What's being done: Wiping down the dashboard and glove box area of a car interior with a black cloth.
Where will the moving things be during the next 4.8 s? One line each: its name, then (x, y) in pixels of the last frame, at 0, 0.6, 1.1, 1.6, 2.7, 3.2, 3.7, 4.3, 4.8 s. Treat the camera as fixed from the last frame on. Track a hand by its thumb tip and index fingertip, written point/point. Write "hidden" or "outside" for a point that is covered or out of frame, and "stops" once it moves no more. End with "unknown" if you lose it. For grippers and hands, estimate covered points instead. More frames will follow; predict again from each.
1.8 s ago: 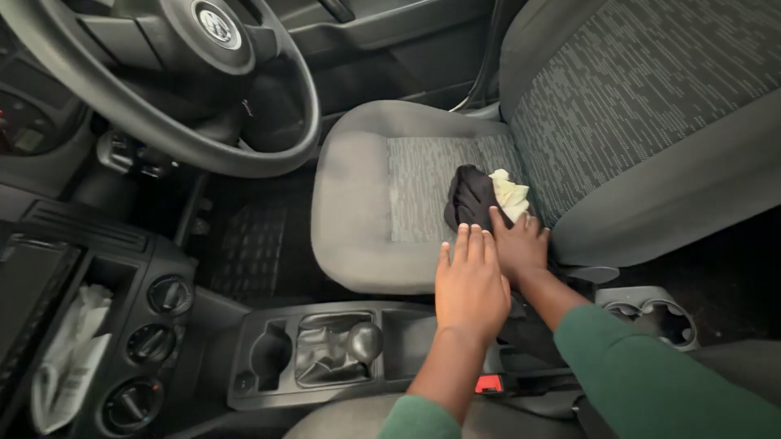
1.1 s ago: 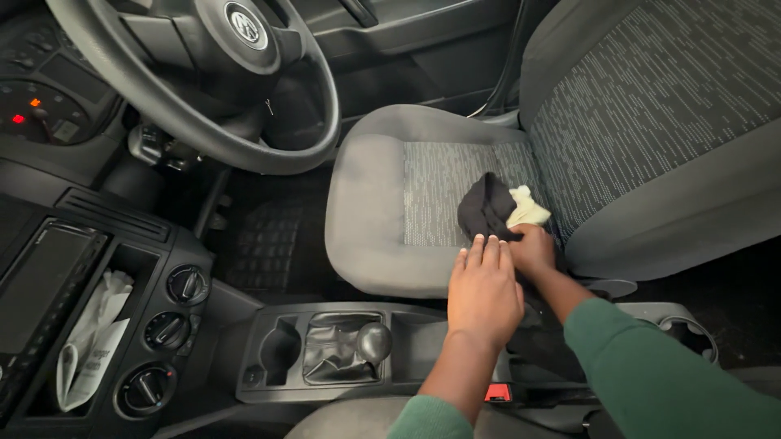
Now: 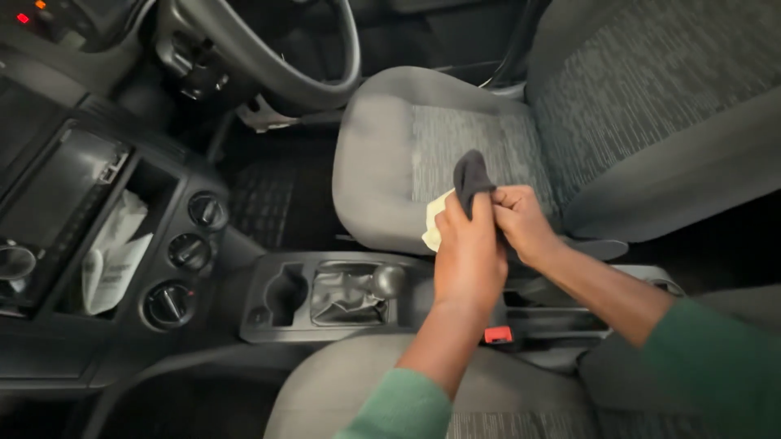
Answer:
black cloth: (472, 180) (507, 134) (497, 318) (501, 398) (520, 359) (512, 342) (506, 336) (463, 406) (434, 390)
pale yellow cloth: (437, 219) (444, 178) (440, 331) (425, 386) (436, 353) (434, 348) (440, 358) (445, 379) (444, 367)
left hand: (491, 247)/(483, 188) (495, 228)/(514, 173) (481, 404)/(497, 351) outside/(470, 423) (473, 434)/(468, 389) (481, 420)/(466, 370) (489, 438)/(471, 385) outside/(435, 402) outside/(385, 376)
right hand: (482, 207)/(474, 214) (510, 173)/(501, 188) (511, 342)/(495, 354) (489, 392)/(528, 368) (489, 358)/(507, 331) (478, 347)/(471, 330) (484, 353)/(494, 330) outside/(448, 362) (424, 431)/(447, 374)

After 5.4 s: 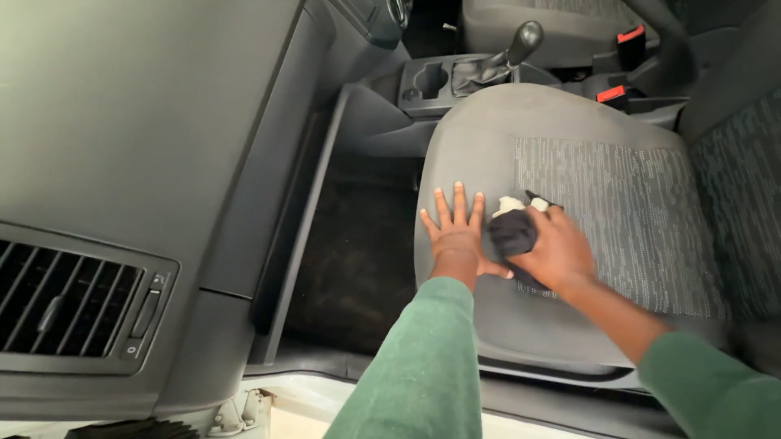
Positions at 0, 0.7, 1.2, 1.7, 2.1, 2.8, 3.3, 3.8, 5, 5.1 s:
black cloth: (515, 232) (589, 219) (582, 182) (573, 178) (507, 203) (471, 148) (452, 210) (505, 282) (557, 288) (543, 283)
pale yellow cloth: (517, 205) (628, 209) (613, 163) (610, 165) (513, 167) (491, 111) (456, 187) hidden (563, 278) (518, 269)
left hand: (506, 282)/(478, 191) (509, 281)/(478, 189) (507, 281)/(476, 191) (511, 281)/(479, 190) (506, 285)/(476, 196) (514, 286)/(483, 195) (484, 261)/(468, 241) (477, 232)/(480, 192) (506, 246)/(483, 212) (513, 206)/(477, 211)
right hand: (510, 253)/(526, 213) (570, 235)/(620, 204) (562, 200)/(598, 175) (553, 202)/(595, 175) (503, 219)/(521, 178) (478, 170)/(478, 133) (469, 229)/(450, 199) (451, 321)/(435, 294) (566, 308)/(560, 261) (551, 306)/(532, 257)

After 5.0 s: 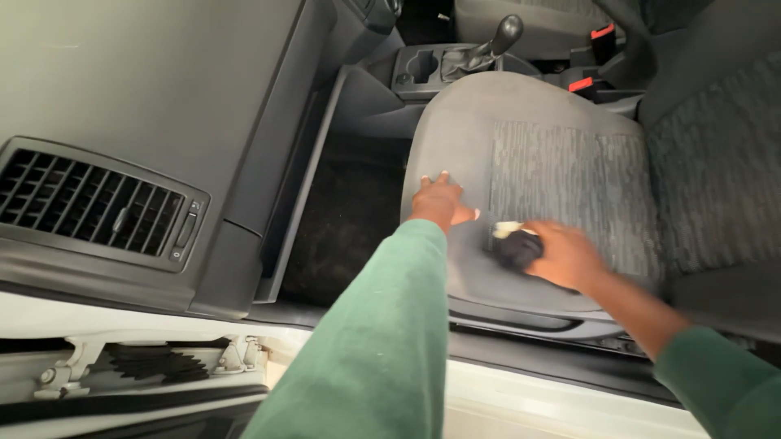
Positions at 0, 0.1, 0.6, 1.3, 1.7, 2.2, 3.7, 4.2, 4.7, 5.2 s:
black cloth: (517, 250) (505, 245) (488, 214) (516, 165) (530, 140) (547, 158) (535, 187) (529, 194) (486, 163) (486, 171)
pale yellow cloth: (509, 228) (471, 219) (513, 215) (607, 205) stops
left hand: (476, 215)/(459, 187) (482, 177)/(453, 185) (510, 169)/(483, 167) (492, 134)/(477, 125) (475, 108)/(444, 97) (433, 111)/(429, 128) (474, 111)/(537, 122) (453, 176)/(448, 184) (471, 132)/(459, 140) (474, 139)/(456, 143)
right hand: (524, 267)/(522, 228) (510, 263)/(498, 224) (501, 185)/(494, 182) (582, 108)/(584, 104) (626, 85)/(622, 69) (712, 75)/(690, 70) (604, 146)/(536, 160) (574, 154)/(564, 149) (524, 125)/(497, 134) (520, 158)/(502, 157)

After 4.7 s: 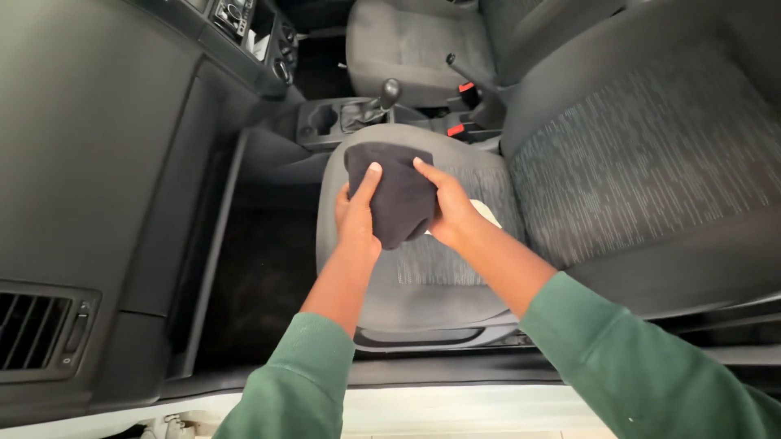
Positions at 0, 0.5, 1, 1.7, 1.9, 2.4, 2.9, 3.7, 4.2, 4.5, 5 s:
black cloth: (393, 193) (395, 199) (403, 199) (419, 189) (408, 182) (404, 183) (397, 189) (382, 182) (361, 179) (243, 119) (137, 141)
left hand: (375, 168)/(370, 174) (379, 174)/(367, 177) (390, 173)/(377, 171) (402, 194)/(359, 200) (400, 185)/(375, 209) (398, 189)/(368, 191) (395, 194)/(362, 192) (356, 230)/(356, 228) (297, 204)/(322, 194) (204, 127)/(150, 128) (99, 126)/(27, 91)
right hand: (418, 160)/(400, 167) (422, 186)/(409, 185) (426, 180)/(403, 189) (435, 178)/(436, 171) (427, 178)/(427, 174) (429, 186)/(420, 177) (437, 161)/(418, 173) (392, 169)/(392, 151) (380, 161)/(373, 146) (287, 128)/(277, 122) (162, 230)/(163, 190)

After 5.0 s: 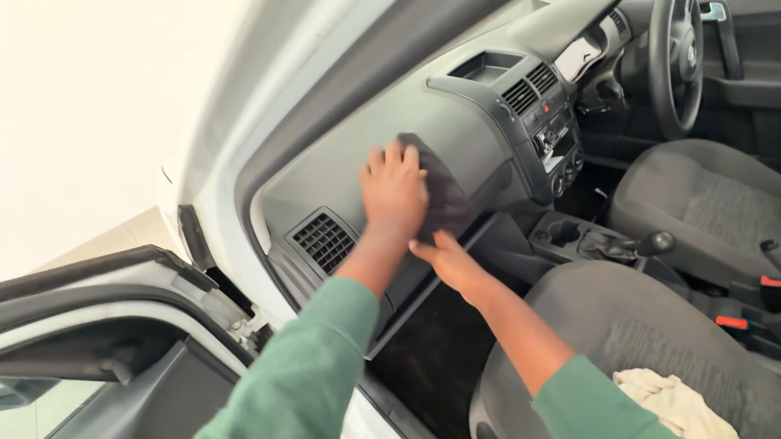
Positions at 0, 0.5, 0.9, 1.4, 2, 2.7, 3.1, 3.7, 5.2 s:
black cloth: (433, 189) (411, 157) (427, 160) (425, 171) (382, 145) (445, 175) (426, 192) (414, 214) (377, 199)
left hand: (422, 175)/(406, 149) (440, 204)/(422, 142) (446, 211)/(453, 160) (440, 224)/(449, 173) (404, 161)/(380, 125) (458, 229)/(468, 180) (451, 251)/(446, 195) (388, 215)/(368, 193) (379, 206)/(357, 206)
right hand: (412, 243)/(421, 220) (421, 281)/(431, 230) (442, 291)/(449, 257) (445, 310)/(449, 277) (447, 317)/(451, 286) (458, 266)/(484, 217) (441, 216)/(442, 193) (405, 250)/(402, 202) (367, 248)/(363, 208)

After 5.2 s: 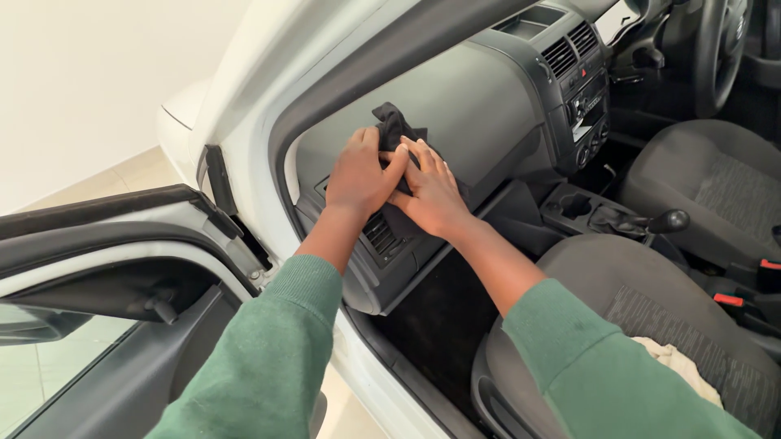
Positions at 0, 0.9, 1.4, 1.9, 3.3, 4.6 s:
black cloth: (400, 144) (422, 116) (392, 126) (410, 110) (442, 100) (453, 144)
left hand: (403, 150)/(379, 150) (396, 159)/(351, 134) (377, 156)/(351, 139) (379, 157)/(352, 133) (391, 156)/(356, 131) (399, 154)/(361, 127)
right hand: (385, 195)/(384, 153) (410, 131)/(411, 106) (394, 154)/(376, 113) (409, 130)/(404, 110) (424, 130)/(438, 100) (423, 179)/(450, 152)

